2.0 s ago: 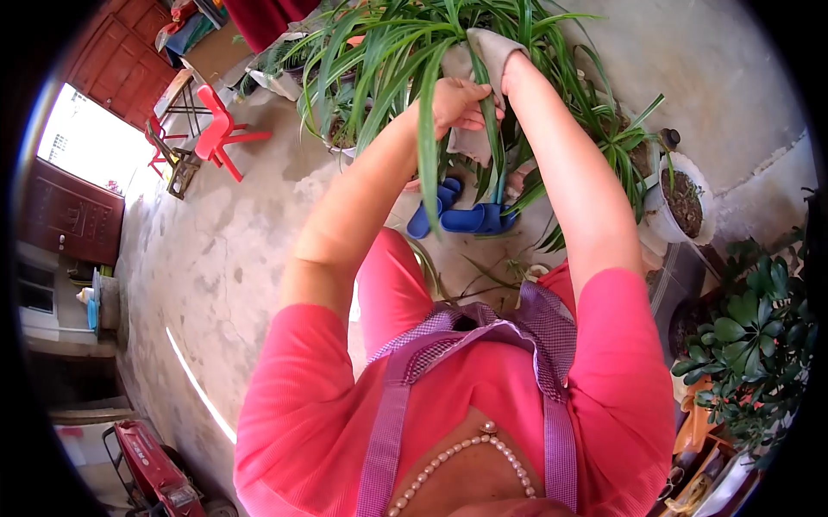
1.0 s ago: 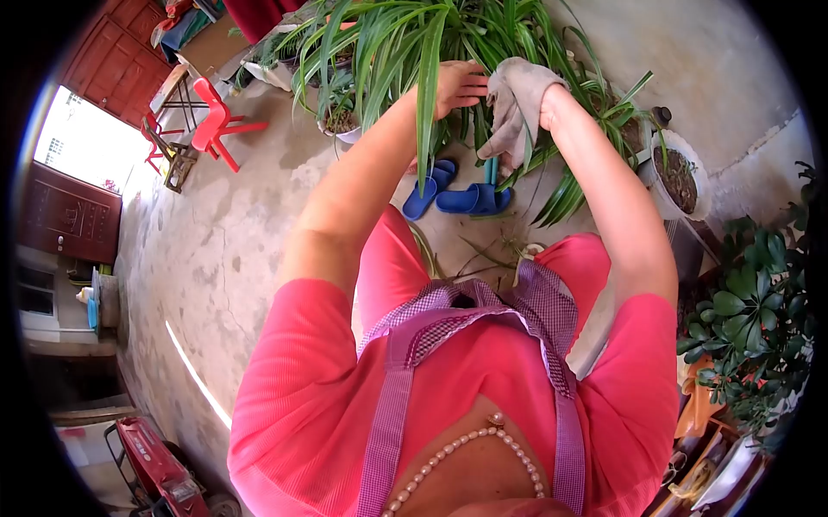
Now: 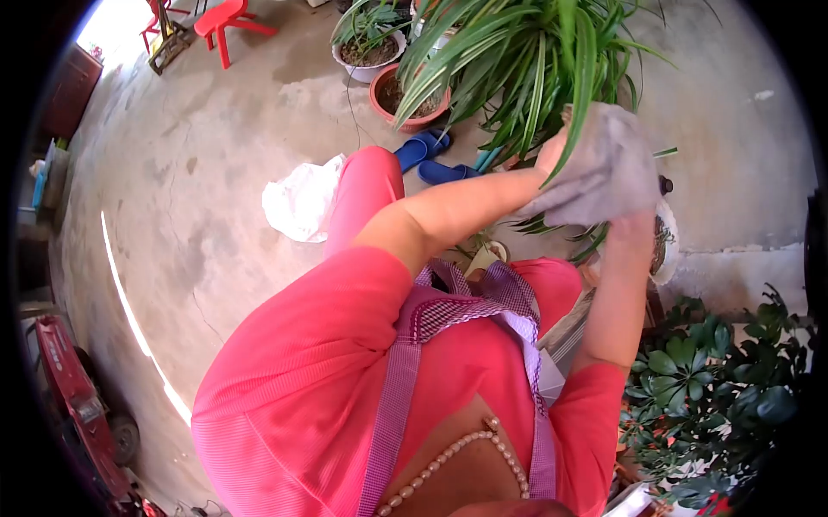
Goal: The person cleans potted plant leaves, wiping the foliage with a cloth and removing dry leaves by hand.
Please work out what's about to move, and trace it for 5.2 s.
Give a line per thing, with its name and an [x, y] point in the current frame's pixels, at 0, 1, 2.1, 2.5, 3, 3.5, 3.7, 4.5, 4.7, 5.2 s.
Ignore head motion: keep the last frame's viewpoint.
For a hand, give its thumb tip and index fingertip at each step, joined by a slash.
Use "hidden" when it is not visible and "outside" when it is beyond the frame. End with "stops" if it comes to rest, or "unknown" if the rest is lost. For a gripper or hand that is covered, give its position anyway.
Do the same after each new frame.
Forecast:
grey cleaning cloth: [603, 168] [560, 96] [542, 82] [548, 81] [557, 87] [541, 166] [533, 205] [500, 212] [492, 199] [507, 104]
left hand: [578, 147]/[579, 134] [550, 43]/[549, 46] [560, 48]/[560, 60] [560, 62]/[562, 71] [546, 99]/[545, 108] [512, 175]/[511, 185] [485, 179]/[488, 184] [486, 164]/[484, 174] [469, 164]/[465, 172] [472, 61]/[477, 70]
right hand: [616, 122]/[597, 111] [578, 54]/[575, 56] [568, 35]/[561, 41] [566, 35]/[558, 44] [561, 52]/[555, 55] [527, 143]/[525, 144] [543, 175]/[531, 164] [530, 204]/[514, 186] [521, 185]/[502, 170] [508, 78]/[506, 71]

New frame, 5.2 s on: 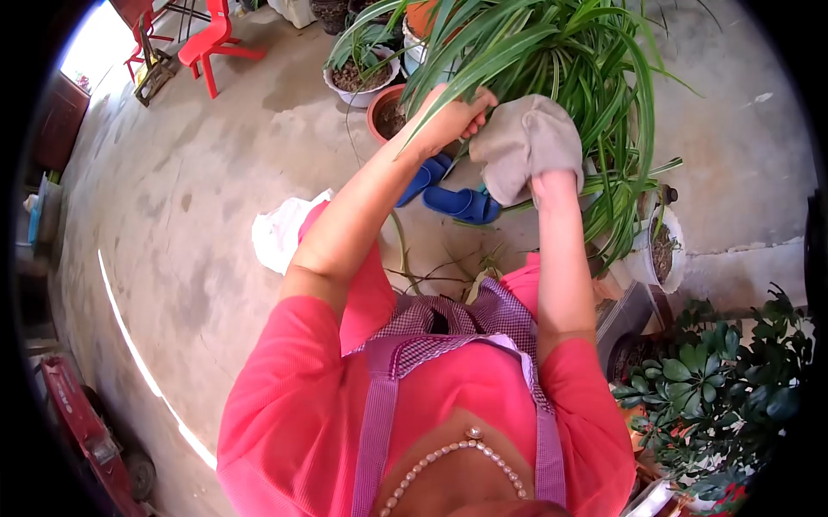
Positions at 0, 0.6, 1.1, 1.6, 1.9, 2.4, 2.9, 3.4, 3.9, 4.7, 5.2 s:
grey cleaning cloth: [528, 142] [537, 135] [566, 160] [498, 208] [516, 145] [553, 131] [555, 128] [557, 117] [537, 95] [535, 144] [526, 205]
left hand: [495, 100]/[498, 108] [514, 95]/[513, 84] [501, 87]/[500, 77] [540, 107]/[536, 112] [530, 151]/[536, 126] [539, 123]/[546, 106] [521, 84]/[522, 69] [529, 110]/[533, 122] [530, 134]/[530, 147] [517, 117]/[513, 128] [535, 119]/[536, 115]
right hand: [529, 114]/[525, 105] [539, 112]/[533, 112] [561, 156]/[553, 156] [495, 162]/[488, 164] [534, 114]/[524, 113] [551, 111]/[547, 113] [558, 114]/[543, 115] [560, 95]/[545, 92] [543, 74]/[528, 74] [542, 114]/[529, 121] [509, 208]/[509, 204]

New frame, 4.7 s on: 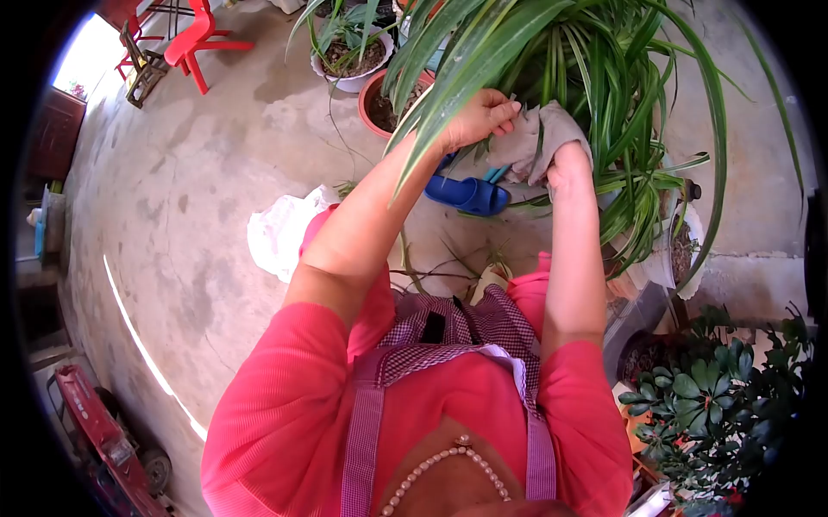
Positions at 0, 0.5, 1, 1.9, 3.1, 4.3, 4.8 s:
grey cleaning cloth: [543, 140] [530, 217] [547, 143] [544, 115] [556, 60] [513, 217] [518, 302]
left hand: [520, 107]/[516, 120] [543, 108]/[546, 103] [555, 172]/[558, 148] [514, 88]/[499, 75] [538, 91]/[531, 98] [536, 123]/[536, 131] [521, 121]/[526, 124]
right hand: [553, 103]/[536, 111] [510, 222]/[510, 216] [564, 118]/[547, 111] [539, 92]/[532, 98] [547, 43]/[533, 40] [527, 189]/[506, 190] [506, 295]/[499, 288]

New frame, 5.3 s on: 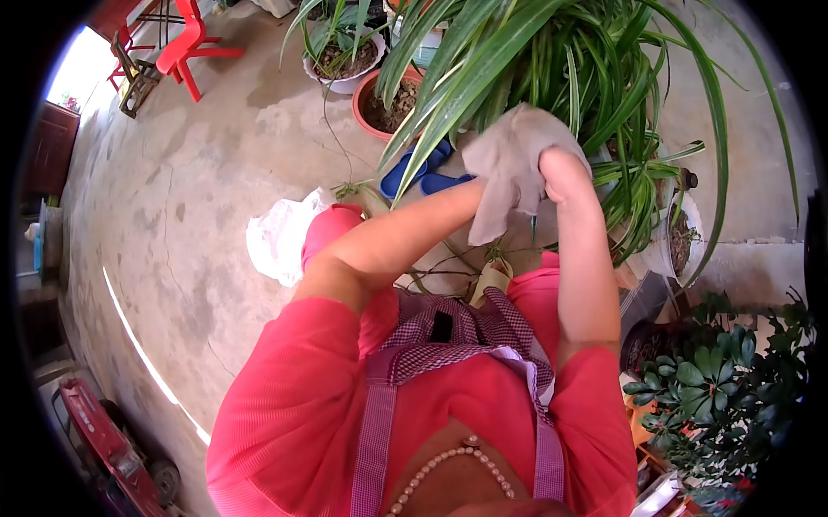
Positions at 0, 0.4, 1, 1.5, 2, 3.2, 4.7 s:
grey cleaning cloth: [520, 158] [535, 108] [559, 108] [550, 108] [550, 109] [556, 75] [465, 295]
left hand: [540, 166]/[551, 152] [539, 185]/[552, 183] [533, 114]/[528, 89] [516, 90]/[494, 57] [509, 83]/[506, 74] [517, 91]/[517, 98] [518, 111]/[518, 114]
right hand: [525, 120]/[514, 116] [534, 88]/[528, 85] [545, 89]/[540, 91] [543, 92]/[539, 92] [540, 96]/[540, 95] [526, 56]/[521, 56] [447, 293]/[449, 288]

